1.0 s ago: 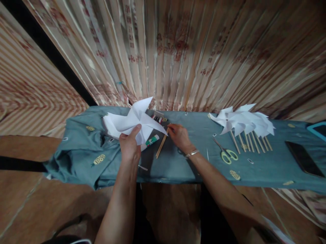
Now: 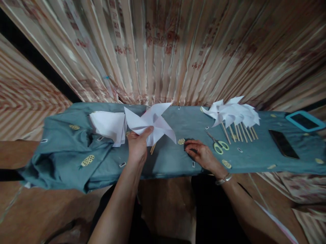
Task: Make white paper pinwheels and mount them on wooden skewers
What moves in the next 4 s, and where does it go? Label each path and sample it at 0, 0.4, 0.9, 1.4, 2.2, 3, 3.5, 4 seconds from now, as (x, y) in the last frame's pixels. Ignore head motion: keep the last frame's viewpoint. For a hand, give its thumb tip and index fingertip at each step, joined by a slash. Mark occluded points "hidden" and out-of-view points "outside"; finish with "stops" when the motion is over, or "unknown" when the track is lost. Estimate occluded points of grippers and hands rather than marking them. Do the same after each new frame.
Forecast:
white paper pinwheel: (152, 124) (162, 125) (164, 126) (171, 129) (188, 136) (197, 139) stops
left hand: (156, 126)/(150, 123) (166, 127)/(160, 125) (168, 128)/(162, 126) (173, 131)/(168, 130) (189, 139)/(186, 135) (202, 143)/(197, 139) stops
right hand: (186, 149)/(184, 152) (193, 146)/(188, 145) (186, 150)/(183, 150) (189, 147)/(186, 147) (202, 147)/(200, 147) stops

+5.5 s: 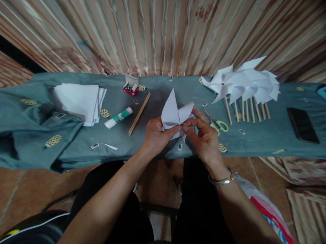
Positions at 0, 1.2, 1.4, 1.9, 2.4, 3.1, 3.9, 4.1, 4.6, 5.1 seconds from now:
left hand: (181, 127)/(180, 123) (180, 127)/(178, 123) (180, 127)/(177, 123) (179, 127)/(176, 122) (180, 127)/(177, 123) (181, 126)/(175, 126) (179, 127)/(176, 124) (179, 127)/(177, 123) (177, 126)/(174, 125) (175, 126)/(172, 125)
right hand: (183, 127)/(183, 127) (182, 126)/(191, 110) (181, 126)/(191, 110) (179, 125)/(189, 109) (180, 125)/(191, 106) (180, 125)/(191, 108) (180, 125)/(191, 108) (180, 125)/(191, 109) (179, 125)/(188, 110) (177, 125)/(186, 112)

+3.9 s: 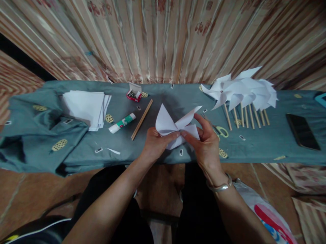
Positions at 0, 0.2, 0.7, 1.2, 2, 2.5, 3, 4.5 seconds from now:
left hand: (181, 133)/(177, 130) (181, 133)/(178, 129) (179, 132)/(176, 130) (177, 132)/(174, 131) (174, 133)/(170, 134) (174, 132)/(171, 134) (175, 133)/(172, 134) (177, 138)/(174, 134)
right hand: (181, 131)/(192, 114) (181, 131)/(191, 115) (180, 131)/(189, 117) (179, 131)/(187, 119) (177, 132)/(184, 122) stops

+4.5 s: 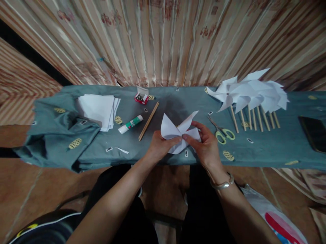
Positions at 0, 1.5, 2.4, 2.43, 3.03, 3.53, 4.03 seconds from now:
white paper pinwheel: (180, 134) (177, 134) (186, 126) (184, 126) (181, 130) (185, 133) (195, 134)
wooden skewer: (149, 121) (149, 121) (152, 113) (152, 113) (154, 111) (158, 116) (179, 123)
left hand: (183, 139)/(180, 135) (182, 140)/(178, 132) (153, 117)/(157, 111) (152, 117)/(156, 111) (150, 117)/(156, 114) (157, 119)/(161, 116) (182, 124)/(181, 126)
right hand: (183, 135)/(189, 123) (181, 135)/(187, 124) (193, 125)/(199, 113) (192, 125)/(198, 112) (186, 130)/(191, 122) (193, 132)/(198, 122) (204, 137)/(209, 122)

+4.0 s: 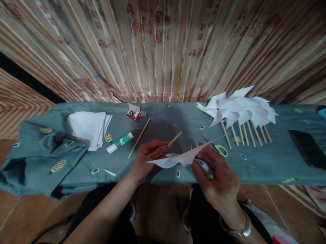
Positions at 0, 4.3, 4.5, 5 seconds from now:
wooden skewer: (167, 146) (173, 169) stops
left hand: (171, 147)/(170, 147) (174, 171)/(179, 171) (173, 172)/(178, 171) (170, 171)/(176, 171)

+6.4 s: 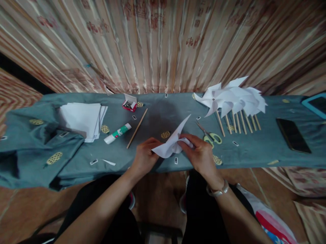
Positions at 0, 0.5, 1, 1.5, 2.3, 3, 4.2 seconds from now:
white paper pinwheel: (174, 141) (174, 141) (173, 142) (172, 141) (171, 141) (169, 143) (160, 115)
left hand: (164, 149)/(168, 149) (166, 147)/(168, 147) (165, 147)/(167, 147) (164, 146)/(166, 146) (164, 148)/(167, 148) (163, 149)/(166, 149) (157, 131)/(152, 125)
right hand: (180, 141)/(177, 138) (180, 142)/(173, 137) (179, 143)/(171, 139) (178, 144)/(172, 142) (178, 145)/(173, 146) (176, 146)/(172, 148) (178, 135)/(175, 134)

